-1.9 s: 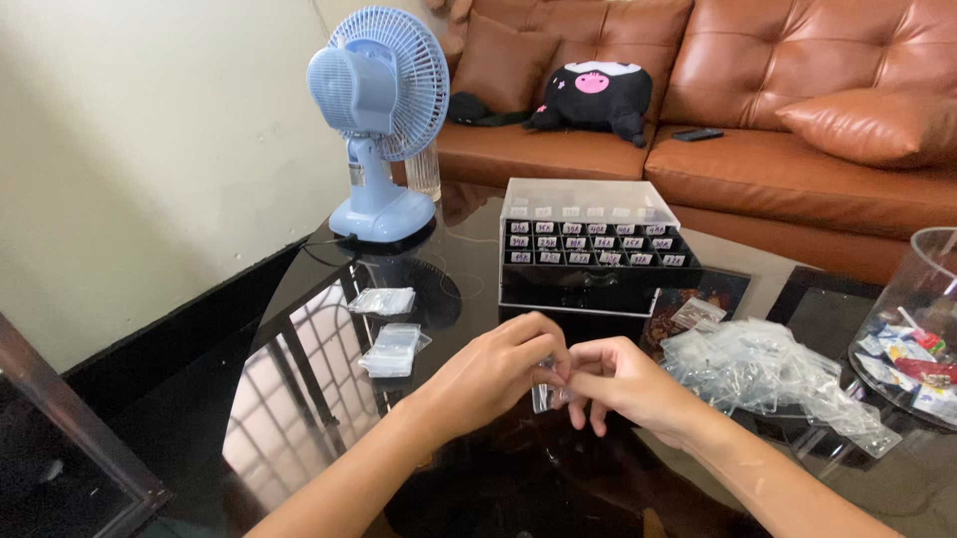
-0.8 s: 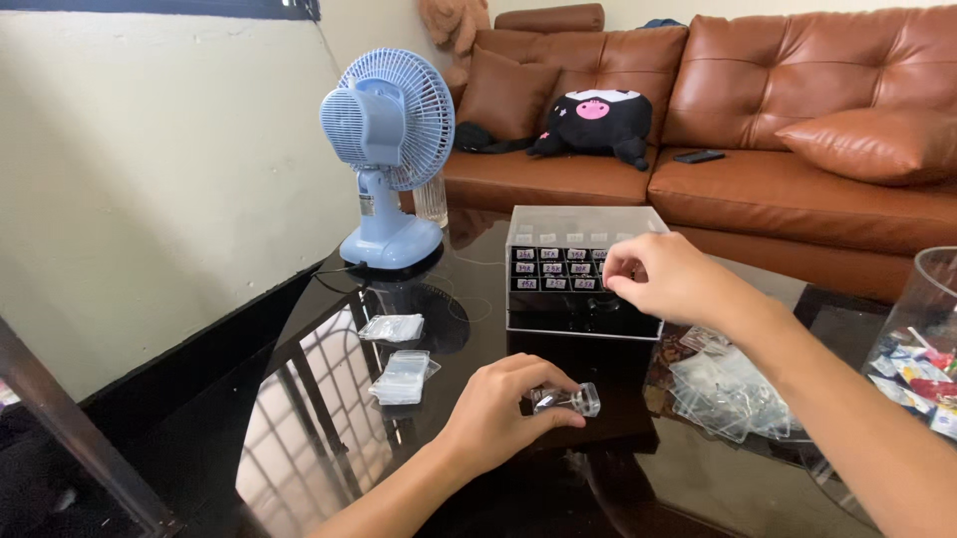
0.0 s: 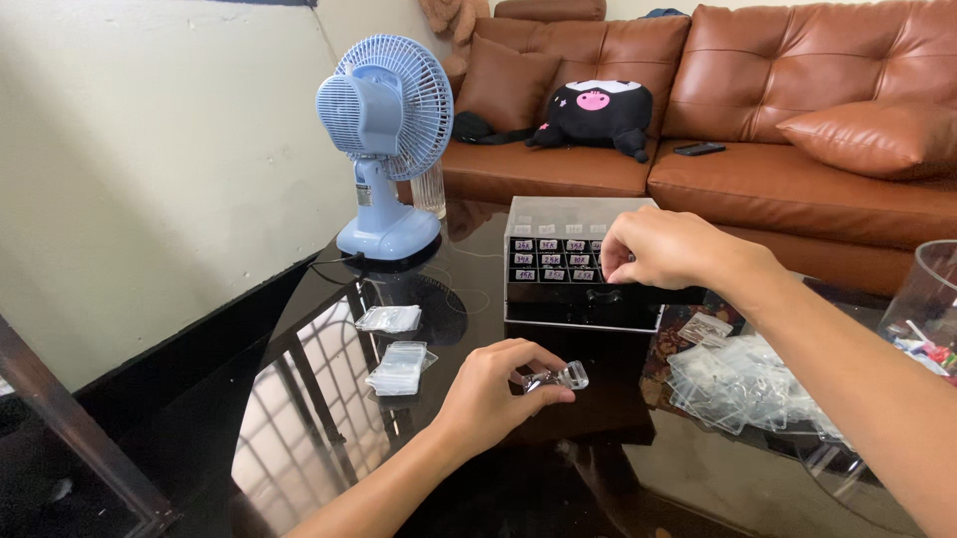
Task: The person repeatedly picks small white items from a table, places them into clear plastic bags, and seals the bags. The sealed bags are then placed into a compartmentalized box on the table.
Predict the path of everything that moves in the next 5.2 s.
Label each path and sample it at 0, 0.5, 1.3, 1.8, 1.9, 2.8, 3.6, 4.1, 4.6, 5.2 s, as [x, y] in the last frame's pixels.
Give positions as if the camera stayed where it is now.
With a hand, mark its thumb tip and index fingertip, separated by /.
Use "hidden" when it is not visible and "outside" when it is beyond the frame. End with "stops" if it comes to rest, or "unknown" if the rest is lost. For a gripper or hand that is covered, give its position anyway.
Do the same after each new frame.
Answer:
small clear zip bag: [556, 378] [554, 376] [567, 401] [553, 386] [562, 400] [573, 414] [564, 410] [560, 406] [572, 412] [656, 378]
left hand: [572, 396]/[562, 376] [571, 394]/[561, 373] [579, 416]/[571, 391] [580, 419]/[557, 352] [581, 413]/[564, 361] [562, 390]/[564, 389] [563, 385]/[560, 389] [561, 386]/[560, 384] [562, 386]/[565, 383] [471, 351]/[471, 353]
right hand: [616, 282]/[614, 285] [618, 278]/[619, 289] [585, 379]/[588, 389] [569, 398]/[572, 392] [578, 381]/[580, 382] [575, 391]/[573, 394] [575, 380]/[575, 393] [579, 385]/[575, 387] [578, 383]/[574, 389] [652, 345]/[647, 354]

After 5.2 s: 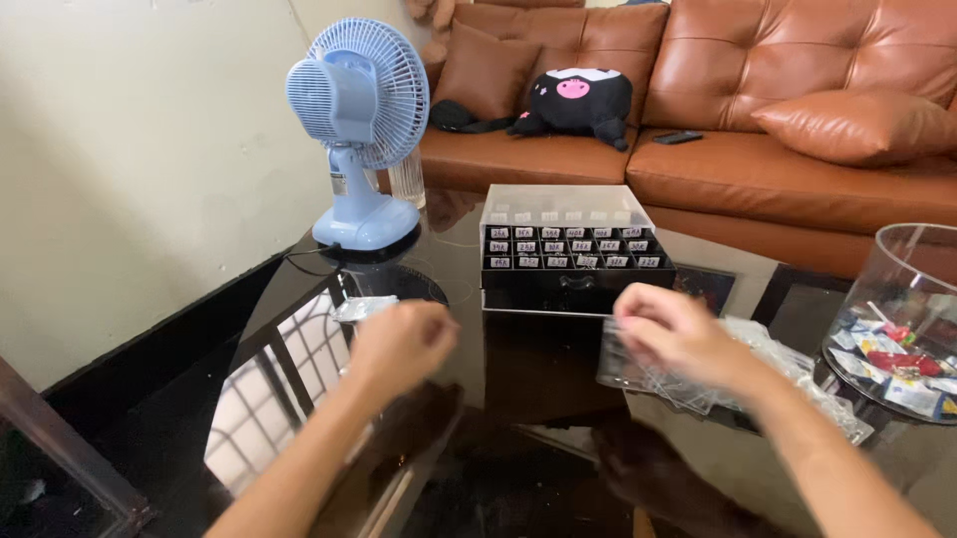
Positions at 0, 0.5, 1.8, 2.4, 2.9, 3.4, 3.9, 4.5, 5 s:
small clear zip bag: [628, 356] [714, 334] hidden hidden hidden hidden hidden hidden hidden
small clear zip bag: hidden hidden hidden hidden [447, 323] [516, 365] [529, 374] [545, 359] [519, 374]
small clear zip bag: hidden hidden hidden hidden hidden hidden [517, 365] [505, 324] [383, 316]
left hand: [448, 334]/[448, 336] [382, 342]/[389, 337] [384, 346]/[371, 334] [356, 299]/[369, 293] [431, 297]/[448, 295] [529, 366]/[521, 343] [541, 387]/[507, 353] [489, 330]/[489, 334] [407, 297]/[387, 314]
right hand: [624, 324]/[619, 333] [709, 342]/[704, 322] [554, 428]/[566, 435] [555, 425]/[567, 432] [536, 404]/[543, 411] [545, 372]/[534, 383] [540, 376]/[539, 386] [562, 358]/[565, 368] [549, 367]/[540, 365]

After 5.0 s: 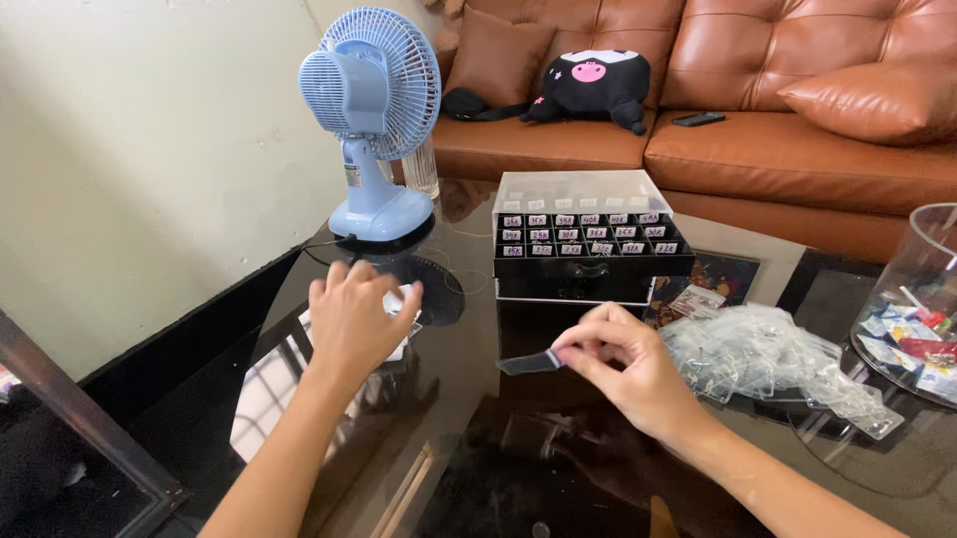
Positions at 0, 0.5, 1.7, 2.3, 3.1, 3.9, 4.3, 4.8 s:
small clear zip bag: [529, 362] [538, 403] [548, 385] [545, 345] [542, 346] [553, 364] [552, 377] [560, 382]
left hand: [418, 286]/[398, 304] [552, 375]/[549, 351] [576, 415]/[562, 364] [554, 357]/[544, 349] [551, 358]/[542, 352] [561, 375]/[547, 360] [557, 363]/[555, 333] [551, 364]/[550, 362]
right hand: [560, 355]/[551, 353] [553, 368]/[551, 361] [557, 383]/[558, 399] [603, 231]/[601, 238] [608, 250]/[610, 253] [568, 356]/[562, 368] [567, 355]/[560, 366] [565, 357]/[556, 353]

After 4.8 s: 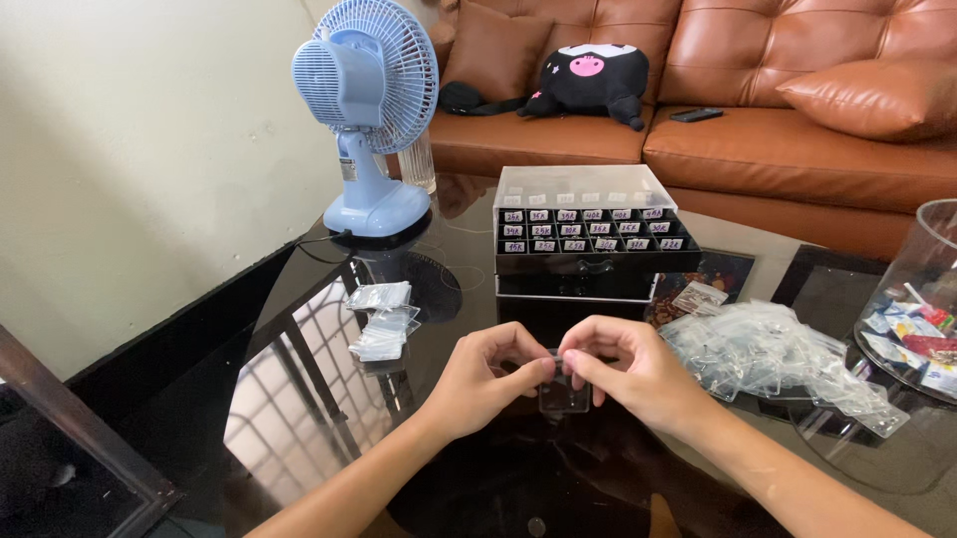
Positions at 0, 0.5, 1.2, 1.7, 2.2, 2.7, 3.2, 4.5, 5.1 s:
small clear zip bag: [564, 384] [552, 374] [553, 369] [562, 372] [555, 381] [688, 338] hidden hidden hidden
small clear zip bag: hidden hidden hidden hidden hidden hidden hidden [558, 358] [543, 403]
left hand: [554, 366]/[554, 363] [545, 352]/[540, 365] [548, 348]/[547, 348] [547, 352]/[554, 354] [550, 351]/[547, 353] [396, 309]/[407, 304] [368, 309]/[385, 320] [537, 342]/[563, 350] [553, 373]/[547, 373]
right hand: [568, 359]/[559, 354] [565, 352]/[568, 361] [571, 347]/[573, 359] [572, 349]/[569, 357] [559, 352]/[555, 361] [681, 317]/[680, 327] [642, 333]/[640, 326] [589, 331]/[565, 355] [551, 375]/[555, 355]

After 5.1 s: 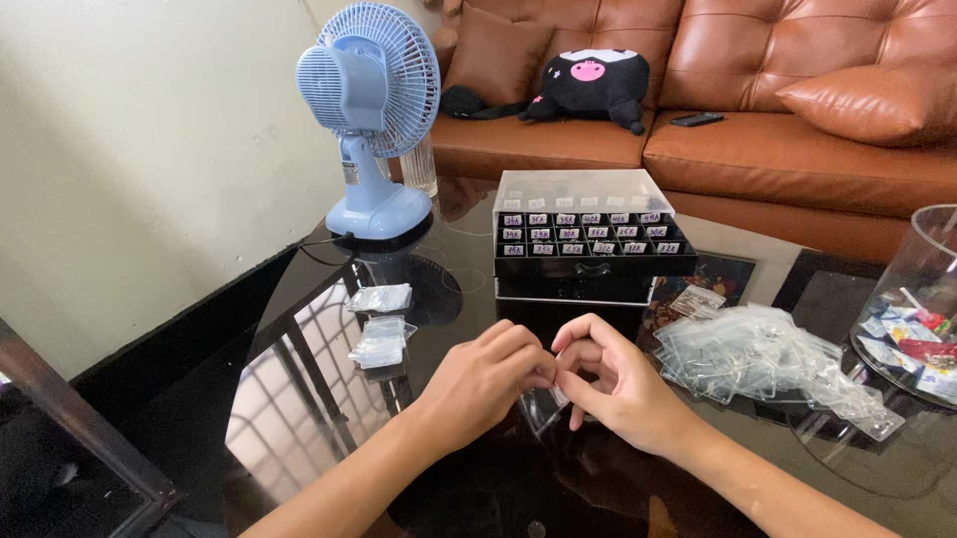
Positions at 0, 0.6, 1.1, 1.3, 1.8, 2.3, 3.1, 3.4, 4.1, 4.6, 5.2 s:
small clear zip bag: [543, 403] [545, 428] [549, 370] [543, 360] [534, 340] [535, 344] [531, 345] stops
left hand: [553, 373]/[547, 373] [558, 398]/[556, 407] [567, 380]/[566, 357] [560, 365]/[557, 355] [545, 353]/[537, 341] [541, 355]/[538, 343] [542, 357]/[537, 348] [538, 356]/[535, 347] [538, 360]/[535, 355] [539, 361]/[534, 355] [531, 353]/[528, 346]
right hand: [550, 375]/[555, 356] [562, 409]/[560, 423] [562, 361]/[565, 377] [565, 351]/[556, 363] [585, 243]/[588, 249] [582, 248]/[578, 255] [582, 237]/[586, 242] [573, 249]/[579, 251] [605, 251]/[603, 253] [605, 250]/[605, 254] [588, 256]/[596, 271]

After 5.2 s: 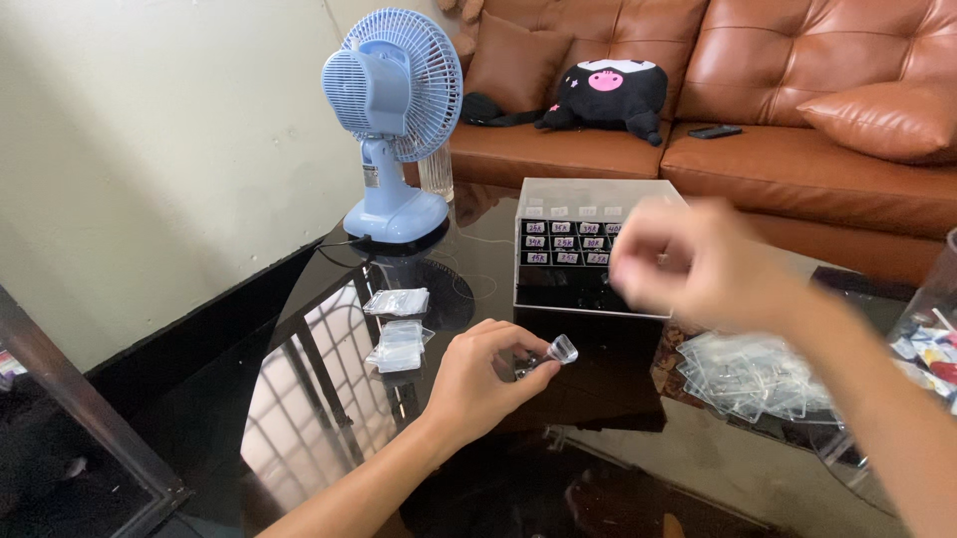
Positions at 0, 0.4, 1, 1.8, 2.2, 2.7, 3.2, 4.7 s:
small clear zip bag: [549, 356] [562, 387] [559, 375] [570, 412] [570, 406] [564, 398] [571, 397] [725, 321]
left hand: [555, 366]/[551, 359] [575, 398]/[566, 389] [580, 411]/[559, 347] [562, 381]/[564, 388] [568, 374]/[567, 384] [559, 370]/[556, 381] [554, 371]/[557, 372] [396, 336]/[399, 347]
right hand: [619, 270]/[627, 285] [583, 384]/[582, 395] [575, 381]/[555, 381] [574, 387]/[564, 380] [572, 371]/[569, 382] [577, 368]/[576, 381] [584, 369]/[576, 374] [734, 318]/[737, 314]

